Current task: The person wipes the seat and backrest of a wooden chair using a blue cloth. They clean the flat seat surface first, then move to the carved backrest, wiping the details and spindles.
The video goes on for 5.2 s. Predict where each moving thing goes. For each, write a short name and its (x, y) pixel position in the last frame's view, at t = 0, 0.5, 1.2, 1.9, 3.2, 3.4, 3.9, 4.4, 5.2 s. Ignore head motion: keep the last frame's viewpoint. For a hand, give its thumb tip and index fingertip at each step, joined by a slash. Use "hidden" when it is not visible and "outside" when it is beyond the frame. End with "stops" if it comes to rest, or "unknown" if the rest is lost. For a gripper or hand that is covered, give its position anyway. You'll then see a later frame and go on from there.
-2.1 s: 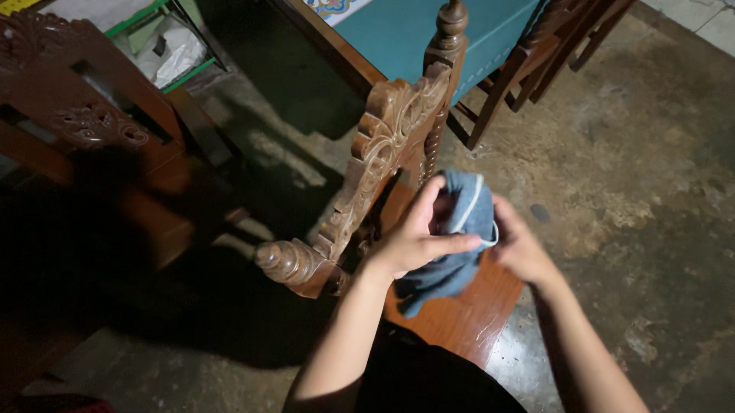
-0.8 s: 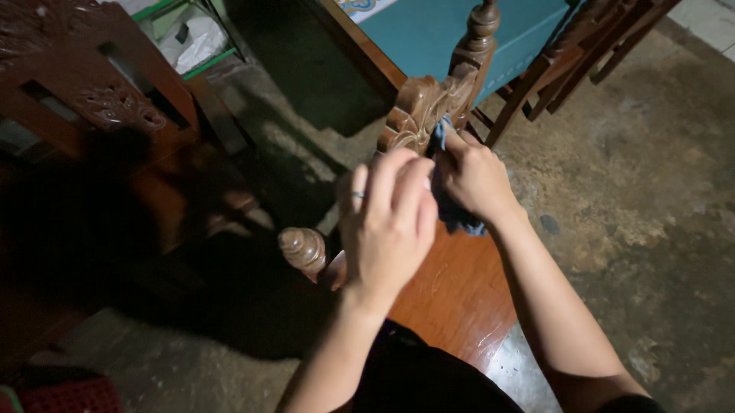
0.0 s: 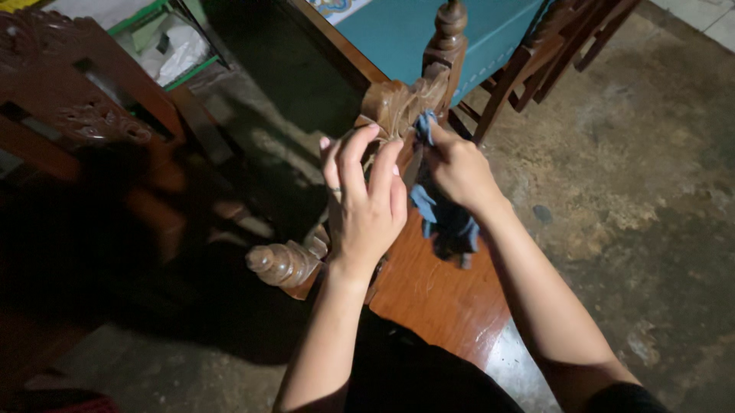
blue cloth: (439, 201) (425, 214) (383, 192) (393, 235) (364, 269) (362, 284) (433, 190) (423, 72) (436, 78)
left hand: (392, 168)/(395, 143) (388, 168)/(396, 138) (332, 217)/(332, 188) (346, 211)/(343, 185) (359, 287)/(366, 240) (345, 257)/(357, 242) (348, 201)/(345, 163) (392, 145)/(347, 104) (387, 141)/(357, 100)
right hand: (430, 145)/(428, 114) (419, 180)/(419, 168) (400, 218)/(383, 184) (397, 231)/(374, 187) (393, 261)/(387, 233) (396, 288)/(406, 263) (414, 220)/(423, 195) (434, 54)/(425, 37) (436, 77)/(438, 57)

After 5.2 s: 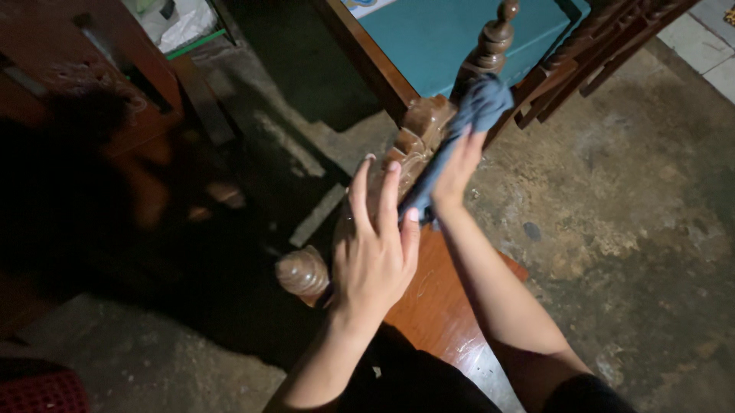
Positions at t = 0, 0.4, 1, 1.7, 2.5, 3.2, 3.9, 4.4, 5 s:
blue cloth: (462, 132) (438, 208) (452, 158) (284, 209) (416, 271) (466, 135) (489, 113) (415, 237) (367, 277)
left hand: (411, 210)/(390, 163) (413, 210)/(396, 164) (405, 213)/(386, 167) (161, 242)/(153, 207) (192, 296)/(183, 263) (392, 224)/(359, 162) (399, 215)/(369, 160) (391, 227)/(368, 168) (316, 250)/(327, 206)
right hand: (463, 131)/(468, 110) (404, 224)/(403, 199) (418, 187)/(436, 164) (234, 229)/(232, 175) (401, 292)/(424, 256) (466, 88)/(491, 65) (477, 120)/(487, 98) (358, 248)/(364, 226) (324, 265)/(340, 234)

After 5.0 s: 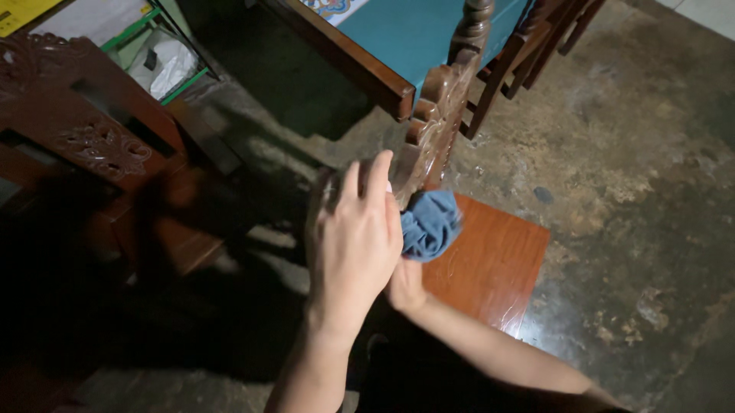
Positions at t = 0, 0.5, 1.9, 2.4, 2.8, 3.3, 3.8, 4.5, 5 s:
blue cloth: (428, 225) (421, 222) (448, 175) (464, 133) (426, 222) (432, 218) (421, 225) (417, 243) (391, 260)
left hand: (387, 188)/(383, 149) (372, 195)/(386, 143) (364, 200)/(379, 151) (363, 199)/(383, 144) (360, 201)/(383, 146) (360, 214)/(384, 163) (352, 210)/(377, 160) (350, 199)/(373, 166) (367, 225)/(348, 183)
right hand: (388, 228)/(391, 199) (384, 243)/(405, 215) (434, 170)/(424, 163) (443, 152)/(435, 150) (416, 211)/(425, 200) (398, 223)/(397, 203) (394, 236)/(399, 219) (404, 254)/(398, 247) (357, 258)/(364, 247)

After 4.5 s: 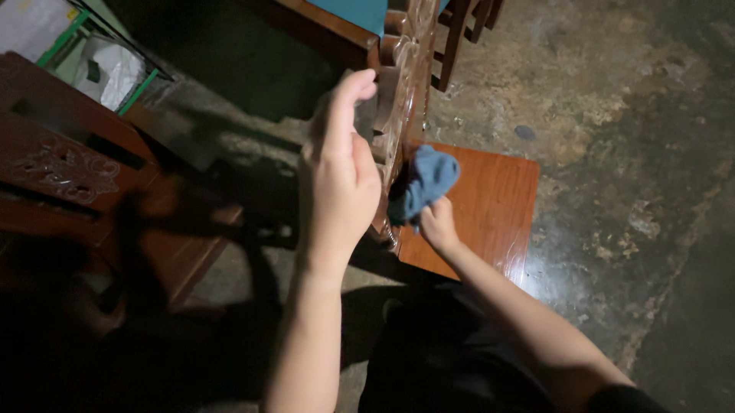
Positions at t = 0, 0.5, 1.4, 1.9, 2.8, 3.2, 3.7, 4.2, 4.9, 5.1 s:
blue cloth: (426, 181) (407, 201) (409, 191) (414, 199) (406, 187) (416, 202) (433, 201) (438, 215) (419, 223) (416, 218)
left hand: (349, 132)/(363, 82) (375, 152)/(342, 110) (418, 201)/(395, 181) (402, 208)/(393, 199) (417, 236)/(376, 206) (405, 229)/(382, 202) (415, 232)/(375, 210) (421, 235)/(391, 236) (422, 235)/(370, 238) (419, 235)/(366, 237)
right hand: (417, 195)/(409, 191) (372, 209)/(376, 197) (409, 230)/(400, 222) (404, 220)/(397, 200) (398, 218)/(393, 177) (411, 213)/(399, 197) (425, 222)/(418, 182) (445, 222)/(438, 207) (424, 239)/(421, 229) (423, 232)/(420, 223)

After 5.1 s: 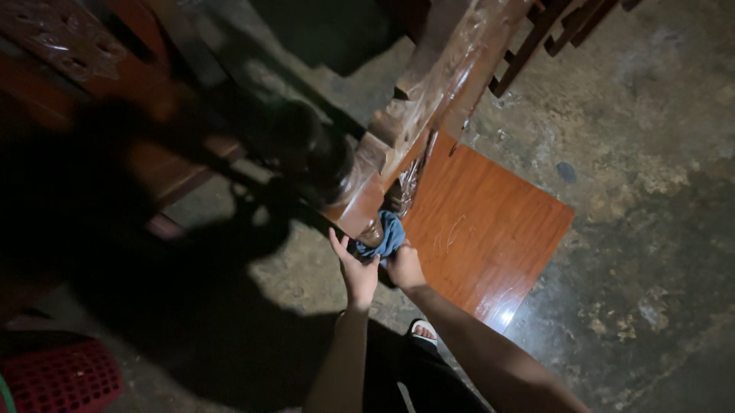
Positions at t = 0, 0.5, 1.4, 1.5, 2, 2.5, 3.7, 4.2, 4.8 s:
blue cloth: (386, 236) (389, 232) (392, 201) (392, 197) (379, 183) (359, 174) (630, 127) (545, 220) (546, 185)
left hand: (378, 254)/(329, 228) (375, 248)/(325, 223) (371, 220)/(303, 192) (367, 217)/(297, 188) (344, 200)/(265, 172) (320, 190)/(253, 160) (603, 291)/(671, 318) (639, 188)/(704, 142) (654, 192)/(657, 63)
right hand: (385, 251)/(388, 241) (385, 251)/(387, 235) (379, 216)/(383, 193) (376, 212)/(382, 189) (354, 198)/(362, 173) (329, 191)/(331, 158) (599, 147)/(595, 115) (510, 201)/(501, 172) (520, 185)/(518, 167)

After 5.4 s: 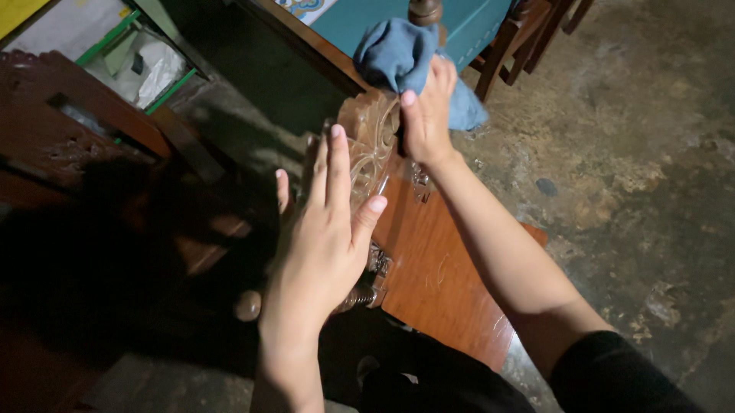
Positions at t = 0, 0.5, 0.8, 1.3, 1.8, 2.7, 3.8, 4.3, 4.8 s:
blue cloth: (408, 63) (428, 155) (438, 149) (453, 150) (440, 254) (431, 133) (427, 166) (441, 139) (439, 164)
left hand: (383, 194)/(334, 126) (393, 186)/(346, 115) (408, 202)/(400, 137) (383, 210)/(365, 146) (364, 223)/(370, 179) (364, 257)/(378, 209) (392, 222)/(382, 161) (389, 209)/(375, 144) (390, 211)/(374, 145)
right hand: (411, 94)/(404, 58) (407, 188)/(418, 153) (414, 171)/(407, 138) (431, 151)/(446, 131) (453, 222)/(440, 203) (421, 153)/(421, 143) (443, 144)/(457, 92) (425, 188)/(437, 131) (423, 195)/(444, 152)

